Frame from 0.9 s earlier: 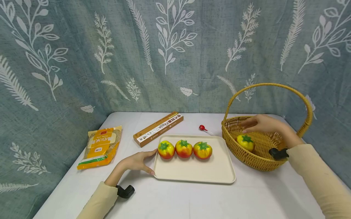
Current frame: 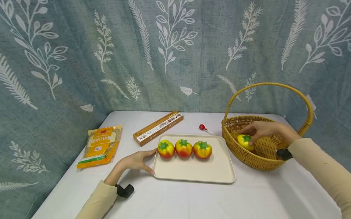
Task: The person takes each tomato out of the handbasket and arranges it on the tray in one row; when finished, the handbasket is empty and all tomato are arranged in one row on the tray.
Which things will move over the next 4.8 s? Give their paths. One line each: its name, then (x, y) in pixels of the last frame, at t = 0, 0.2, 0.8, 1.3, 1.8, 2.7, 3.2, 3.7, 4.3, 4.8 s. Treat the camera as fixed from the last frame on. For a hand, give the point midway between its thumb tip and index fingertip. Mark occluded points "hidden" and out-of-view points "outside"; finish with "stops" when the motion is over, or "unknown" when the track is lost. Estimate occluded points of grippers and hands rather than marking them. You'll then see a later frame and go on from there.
yellow-red tomato: (245, 143) (245, 143) (245, 142) (247, 133) (244, 129) (228, 135) (222, 145) (222, 150) stops
right hand: (244, 137) (244, 137) (245, 136) (248, 127) (247, 124) (232, 132) (225, 139) (222, 146) stops

